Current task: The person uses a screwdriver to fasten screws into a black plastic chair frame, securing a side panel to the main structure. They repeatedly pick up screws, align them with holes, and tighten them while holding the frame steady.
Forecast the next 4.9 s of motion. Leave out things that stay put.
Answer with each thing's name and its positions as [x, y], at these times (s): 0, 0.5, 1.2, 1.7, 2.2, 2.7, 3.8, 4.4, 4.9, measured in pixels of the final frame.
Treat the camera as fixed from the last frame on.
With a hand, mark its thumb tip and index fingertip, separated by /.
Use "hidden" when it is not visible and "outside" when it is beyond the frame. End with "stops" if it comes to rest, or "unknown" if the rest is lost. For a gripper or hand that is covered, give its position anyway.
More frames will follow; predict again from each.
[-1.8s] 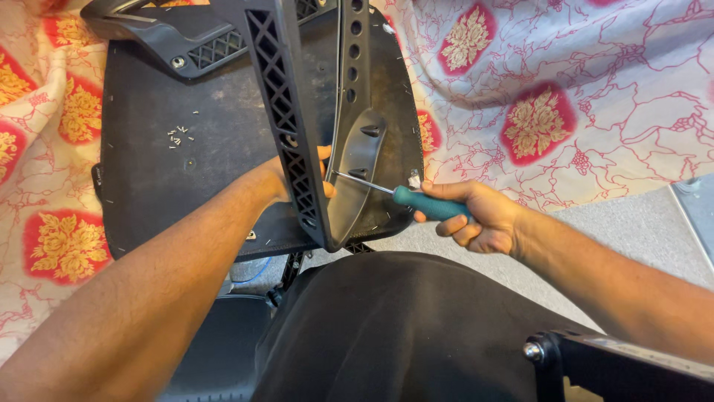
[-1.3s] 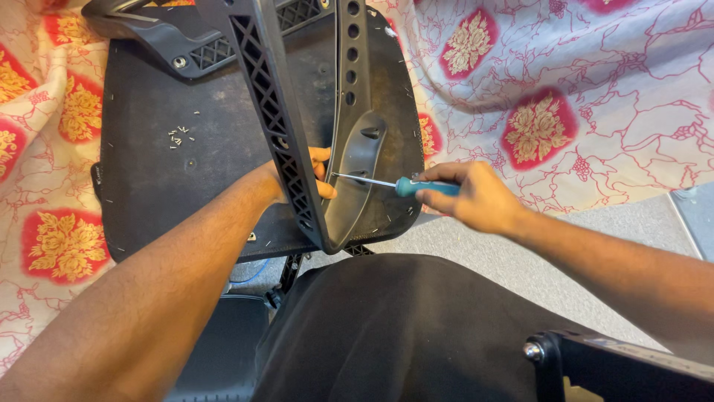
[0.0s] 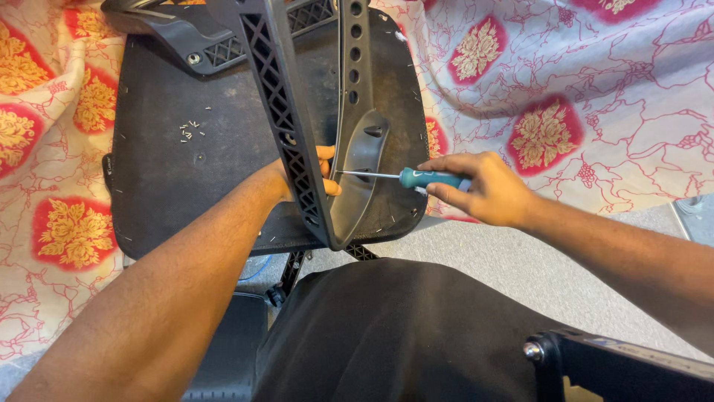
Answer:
teal-handled screwdriver: [407, 178] [405, 176] [405, 184] [407, 180] [408, 176] [404, 178] [403, 181] [402, 180] [386, 134]
black plastic armrest frame: [355, 107] [353, 112] [351, 107] [355, 107] [355, 105] [350, 105] [347, 107] [344, 104] [341, 100]
left hand: [339, 194]/[348, 172] [338, 193]/[345, 176] [337, 191]/[348, 166] [341, 173]/[338, 186] [343, 169]/[326, 178] [339, 186]/[337, 177] [338, 189]/[335, 176] [340, 183]/[338, 174] [342, 173]/[334, 171]
right hand: [432, 195]/[424, 168] [431, 198]/[428, 172] [427, 196]/[427, 183] [423, 190]/[424, 183] [445, 201]/[426, 171] [433, 186]/[427, 174] [421, 172]/[419, 183] [420, 185]/[411, 188] [397, 161]/[395, 147]

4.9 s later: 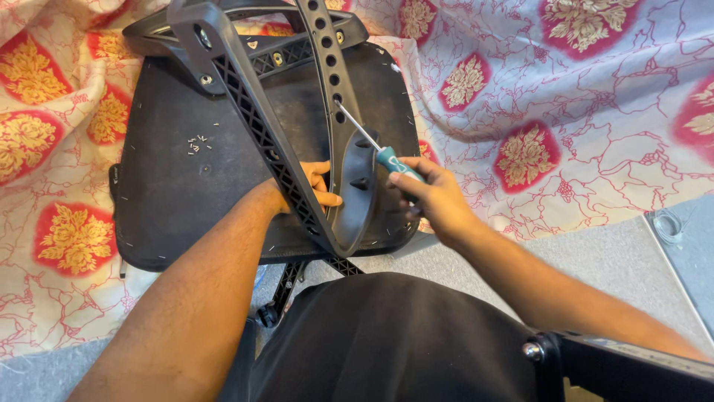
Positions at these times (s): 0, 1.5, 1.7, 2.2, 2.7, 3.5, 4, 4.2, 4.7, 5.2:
teal-handled screwdriver: [385, 155] [357, 159] [356, 159] [360, 160] [364, 167] [394, 169] [397, 164] [382, 173] [379, 164] [377, 169]
black plastic armrest frame: [344, 125] [344, 121] [343, 120] [348, 121] [352, 126] [381, 129] [385, 127] [372, 134] [369, 124] [375, 131]
left hand: [342, 192]/[335, 191] [248, 133]/[246, 126] [279, 132]/[227, 122] [403, 269]/[430, 135] [609, 54]/outside unknown
right hand: [395, 179]/[393, 167] [354, 184]/[365, 168] [353, 184]/[364, 169] [355, 184]/[368, 167] [364, 192]/[373, 177] [396, 192]/[404, 177] [397, 191]/[403, 174] [381, 196]/[389, 180] [376, 188]/[379, 175] [375, 194]/[380, 180]

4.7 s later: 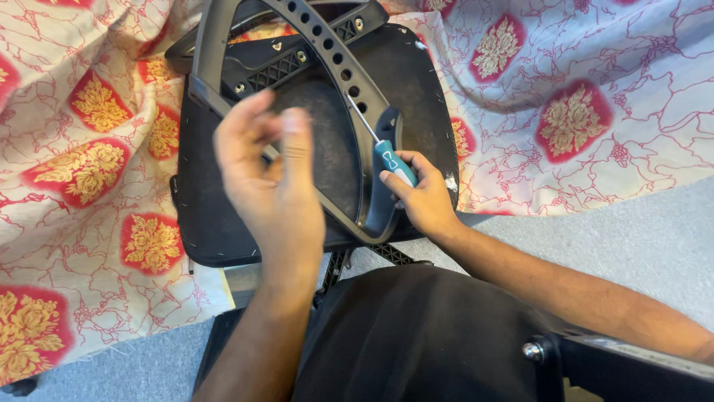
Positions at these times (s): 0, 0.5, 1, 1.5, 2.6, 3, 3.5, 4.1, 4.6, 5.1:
teal-handled screwdriver: [384, 148] [382, 154] [392, 199] [395, 186] [397, 186] [395, 185] [397, 184] [398, 186] [410, 189] [475, 193]
black plastic armrest frame: [369, 108] [378, 114] [421, 154] [422, 157] [418, 153] [426, 165] [426, 163] [426, 164] [427, 163] [432, 166]
small silver screw: hidden hidden hidden hidden [334, 121] [340, 123] [344, 130] [347, 128] [360, 130] [426, 132]
left hand: [308, 111]/[248, 93] [324, 183]/[291, 165] [336, 183]/[320, 171] [234, 169]/[224, 156] [329, 121]/[335, 115] [329, 121]/[335, 119] [335, 125]/[342, 126] [339, 126]/[348, 125] [349, 132]/[361, 130] [418, 175]/[404, 164]
right hand: [382, 174]/[387, 160] [381, 181]/[387, 165] [399, 225]/[399, 210] [399, 212]/[399, 198] [405, 215]/[404, 196] [403, 217]/[403, 193] [403, 216]/[406, 186] [405, 212]/[403, 195] [418, 216]/[415, 197] [483, 221]/[480, 203]

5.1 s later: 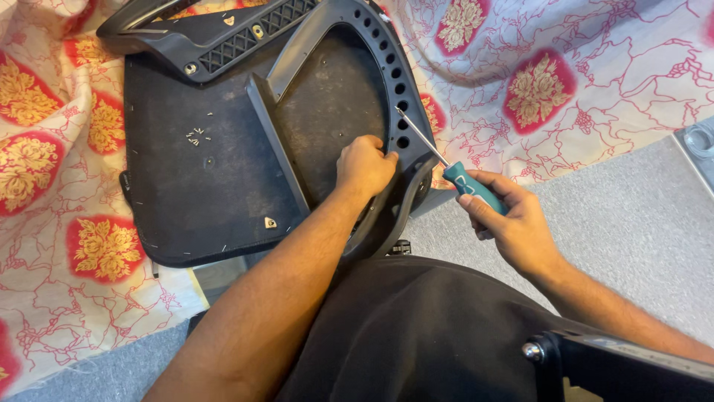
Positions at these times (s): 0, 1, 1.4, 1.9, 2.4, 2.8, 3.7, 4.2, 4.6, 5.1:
teal-handled screwdriver: [454, 172] [456, 163] [431, 167] [396, 171] [397, 169] [400, 169] [396, 170] [397, 170] [391, 174] [390, 173]
black plastic armrest frame: [408, 145] [401, 142] [347, 127] [353, 113] [356, 112] [360, 113] [358, 111] stops
small silver screw: [398, 109] [396, 99] [368, 115] [335, 121] [341, 119] [343, 120] [338, 118] [336, 119] stops
left hand: [395, 156]/[379, 145] [388, 153]/[384, 158] [334, 139]/[323, 132] [331, 134]/[324, 128] [336, 135]/[330, 125] [338, 136]/[332, 127] [336, 134]/[328, 131] stops
right hand: [463, 200]/[460, 182] [466, 190]/[464, 170] [443, 194]/[440, 173] [405, 196]/[401, 174] [404, 194]/[403, 175] [407, 195]/[408, 169] [406, 191]/[411, 172] [411, 186]/[408, 181] [408, 179]/[402, 191] [402, 185]/[397, 182]

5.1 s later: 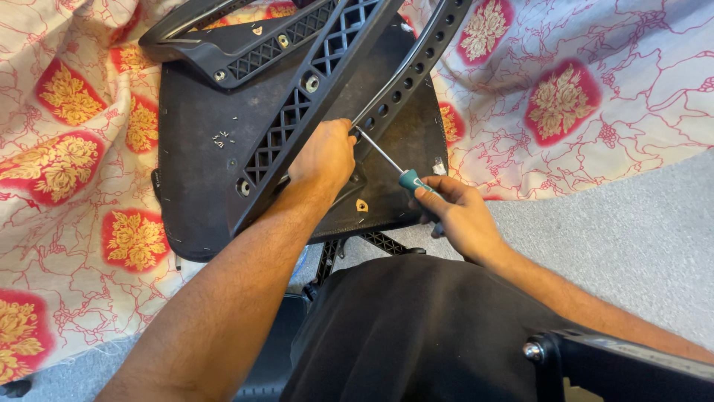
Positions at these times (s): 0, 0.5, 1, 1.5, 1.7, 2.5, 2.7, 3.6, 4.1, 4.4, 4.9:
teal-handled screwdriver: [408, 179] [412, 176] [416, 172] [414, 172] [399, 177] [413, 174] [403, 176] [402, 177] [401, 179] [412, 165] [409, 169]
right hand: [420, 190]/[416, 188] [424, 196]/[424, 185] [428, 187]/[423, 189] [427, 185]/[414, 188] [419, 182]/[407, 191] [425, 189]/[427, 183] [425, 181]/[416, 187] [424, 175]/[412, 187] [424, 188]/[421, 182] [421, 194]/[427, 174] [420, 193]/[426, 174]

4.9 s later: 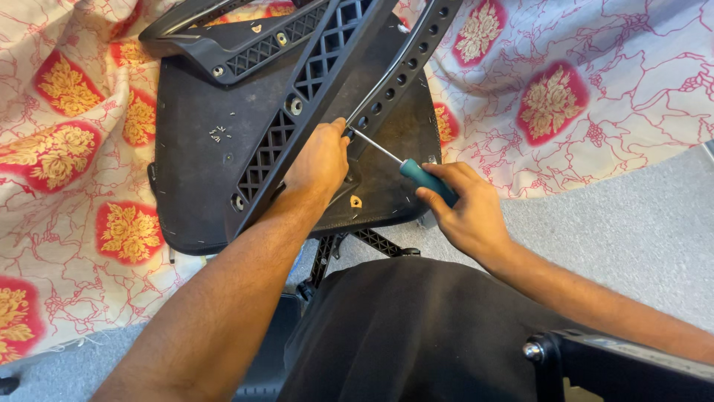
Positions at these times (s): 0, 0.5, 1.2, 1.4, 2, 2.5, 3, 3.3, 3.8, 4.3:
left hand: [348, 140]/[341, 126] [344, 145]/[339, 132] [343, 144]/[339, 123] [344, 145]/[338, 134] [346, 144]/[333, 138] stops
right hand: [419, 193]/[425, 173] [418, 187]/[424, 168] [420, 191]/[420, 163] [418, 178]/[409, 171] [424, 168]/[418, 172] [425, 174]/[421, 160] [425, 179]/[430, 168] [422, 175]/[417, 174] [419, 165]/[407, 176] [419, 172]/[407, 182]

